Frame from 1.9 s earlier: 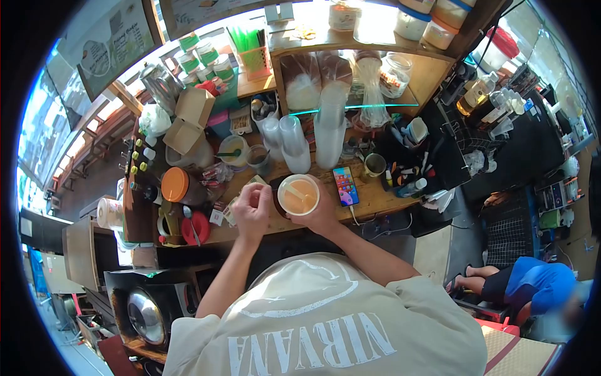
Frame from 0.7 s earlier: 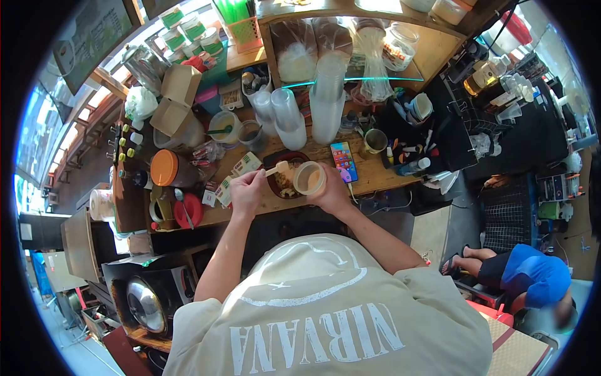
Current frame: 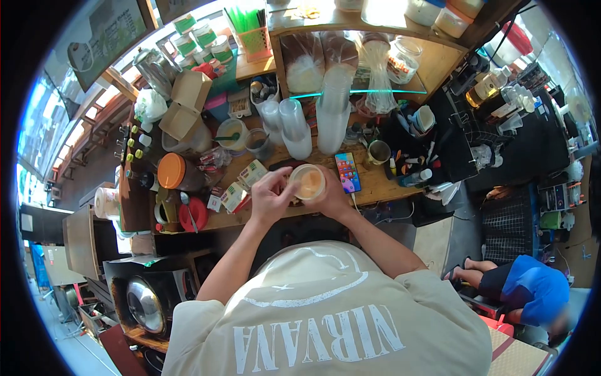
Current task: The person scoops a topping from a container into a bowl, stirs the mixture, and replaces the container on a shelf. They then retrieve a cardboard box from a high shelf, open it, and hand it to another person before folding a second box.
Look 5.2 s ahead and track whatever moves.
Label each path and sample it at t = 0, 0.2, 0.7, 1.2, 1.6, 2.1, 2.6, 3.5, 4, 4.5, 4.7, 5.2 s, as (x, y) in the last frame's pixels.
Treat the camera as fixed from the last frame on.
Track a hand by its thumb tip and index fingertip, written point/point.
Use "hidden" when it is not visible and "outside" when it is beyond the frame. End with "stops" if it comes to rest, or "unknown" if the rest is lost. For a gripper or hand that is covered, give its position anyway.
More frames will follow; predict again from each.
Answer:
clear plastic tub of orange seasoning powder: (307, 183) (295, 172) (317, 150) (359, 140) (385, 158) (420, 187) (418, 15) outside outside hidden hidden hidden
round green lid: hidden hidden (303, 147) (363, 137) (385, 124) (470, 163) (420, 2) outside outside hidden hidden hidden
dark red bowl of food: (286, 179) (286, 179) (286, 179) (286, 179) (286, 179) (286, 179) (286, 179) (286, 179) (286, 179) (278, 157) (282, 161) (297, 177)
metal stirring spoon: hidden hidden hidden hidden hidden hidden hidden hidden (285, 172) (290, 187) (286, 190) (293, 180)
left hand: (292, 181)/(289, 173) (268, 160)/(283, 155) (319, 168)/(321, 121) (375, 154)/(373, 107) (398, 140)/(383, 104) (437, 196)/(483, 164) outside (311, 43)/(296, 37) (277, 178)/(276, 174) (279, 196)/(284, 188) (274, 198)/(275, 195) (284, 188)/(286, 186)
right hand: (305, 201)/(311, 168) (283, 194)/(295, 156) (291, 177)/(306, 131) (325, 161)/(350, 122) (346, 153)/(367, 120) (438, 169)/(406, 121) (401, 21)/(426, 10) (408, 84)/(413, 84) (314, 196)/(316, 203) (314, 195)/(313, 198) (316, 194)/(314, 196) (313, 197)/(313, 188)

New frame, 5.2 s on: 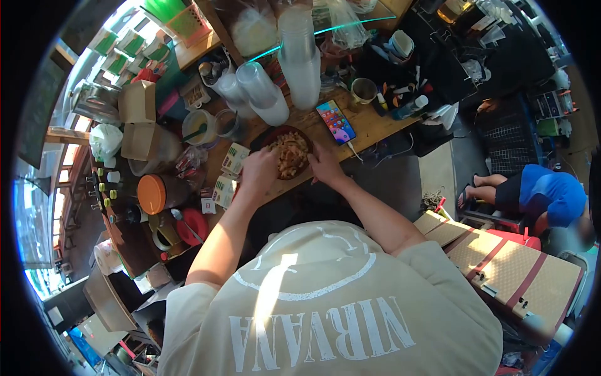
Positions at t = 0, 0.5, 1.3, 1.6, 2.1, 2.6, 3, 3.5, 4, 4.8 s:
metal stirring spoon: (281, 150) (280, 154) (276, 163) (279, 163) (282, 171) (273, 172) (275, 177) (275, 170) (283, 166) (283, 161)
left hand: (273, 162)/(275, 159) (272, 167)/(274, 163) (266, 175)/(269, 170) (267, 173)/(269, 168) (272, 181)/(276, 175) (264, 183)/(269, 178) (267, 187)/(269, 185) (267, 181)/(272, 177) (272, 176)/(273, 174) (276, 173)/(276, 169)
right hand: (308, 160)/(304, 151) (307, 162)/(305, 152) (310, 157)/(304, 149) (309, 158)/(303, 148) (309, 159)/(303, 149) (308, 158)/(305, 148) (309, 159)/(305, 150) (309, 159)/(306, 151) (309, 159)/(306, 148) (306, 175)/(306, 167)

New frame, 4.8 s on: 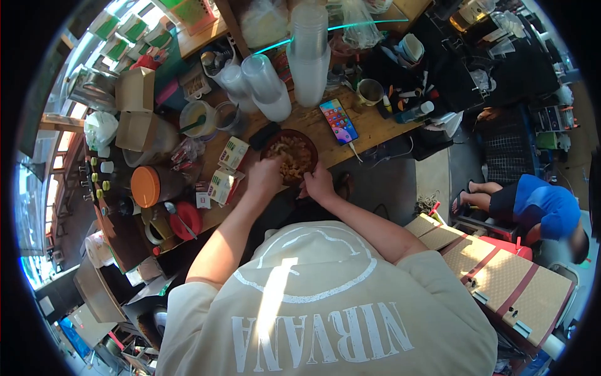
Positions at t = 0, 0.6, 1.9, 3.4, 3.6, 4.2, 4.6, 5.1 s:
metal stirring spoon: (284, 159) (280, 153) (278, 160) (271, 162) (273, 165) (278, 165) stops
left hand: (276, 171)/(276, 167) (273, 166)/(272, 162) (268, 170)/(270, 166) (267, 171)/(267, 171) (265, 174)/(266, 173) (268, 175)/(271, 171) (264, 166)/(264, 161) (266, 178)/(269, 172)
right hand: (306, 174)/(306, 166) (300, 176)/(303, 170) (307, 157)/(302, 145) (302, 155)/(300, 145) (303, 156)/(300, 147) (302, 154)/(299, 144) (303, 152)/(295, 140) (303, 156)/(298, 144)

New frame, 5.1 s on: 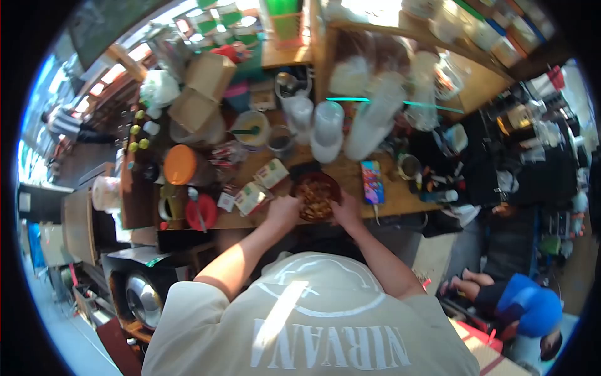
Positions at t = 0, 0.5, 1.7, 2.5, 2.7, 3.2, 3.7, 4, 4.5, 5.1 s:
left hand: (294, 209)/(298, 204) (303, 204)/(307, 199) (291, 205)/(292, 204) (296, 212)/(300, 210) (300, 209)/(303, 204) (306, 210)/(310, 206) (302, 206)/(306, 200) (305, 204)/(306, 202) (298, 211)/(303, 208) (302, 196)/(304, 192)
right hand: (334, 202)/(333, 190) (336, 200)/(335, 188) (337, 205)/(344, 192) (338, 206)/(344, 194) (339, 206)/(344, 193) (339, 202)/(342, 189) stops

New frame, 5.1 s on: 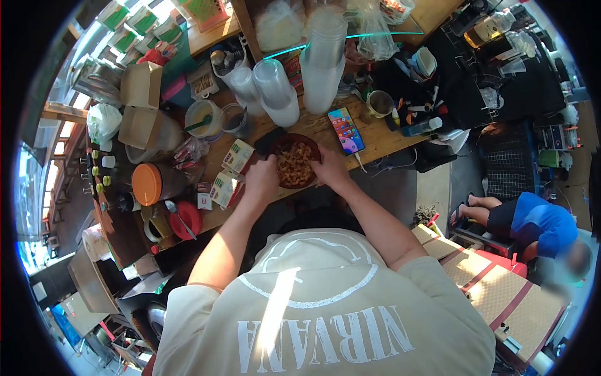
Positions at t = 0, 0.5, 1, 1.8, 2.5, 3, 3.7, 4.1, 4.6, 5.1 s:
metal stirring spoon: (280, 158) (287, 166) (298, 171) (277, 161) (277, 157) (283, 164) (290, 170) (285, 154) hidden hidden
left hand: (273, 169)/(273, 164) (277, 179)/(279, 174) (284, 179)/(291, 172) (269, 172)/(269, 170) (268, 170)/(271, 165) (277, 174)/(277, 172) (283, 185)/(284, 181) (280, 168)/(282, 163) (288, 175)/(280, 167) unknown
right hand: (315, 161)/(313, 147) (314, 164)/(316, 148) (315, 162)/(311, 144) (316, 162)/(313, 146) (314, 160)/(311, 146) (313, 160)/(313, 147) (321, 156)/(319, 141) (320, 153)/(316, 139) (319, 151)/(314, 134) (355, 144)/(353, 139)

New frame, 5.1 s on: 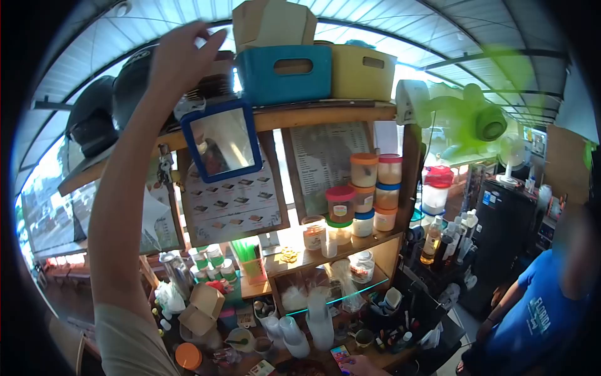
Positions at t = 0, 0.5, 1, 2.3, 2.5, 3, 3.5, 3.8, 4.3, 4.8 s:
large brown cardboard food box: (273, 25) (291, 21) (251, 4) (268, 20) (271, 21) (265, 21) stops
small brown cardboard food box: (216, 64) (216, 64) (216, 64) (216, 64) (216, 64) (213, 61) (205, 45) (190, 36) (247, 245) (461, 369)
left hand: (223, 33)/(203, 39) (274, 10)/(265, 2) outside (240, 19)/(233, 14) (244, 16)/(235, 15) (204, 70)/(201, 68) (187, 18)/(189, 8) (168, 12)/(171, 0) (72, 227)/(72, 192) (413, 372)/outside
right hand: (341, 362)/(341, 360) outside outside/(338, 370) outside/(326, 373) outside outside outside outside outside/(317, 373) (325, 375)/(319, 369)

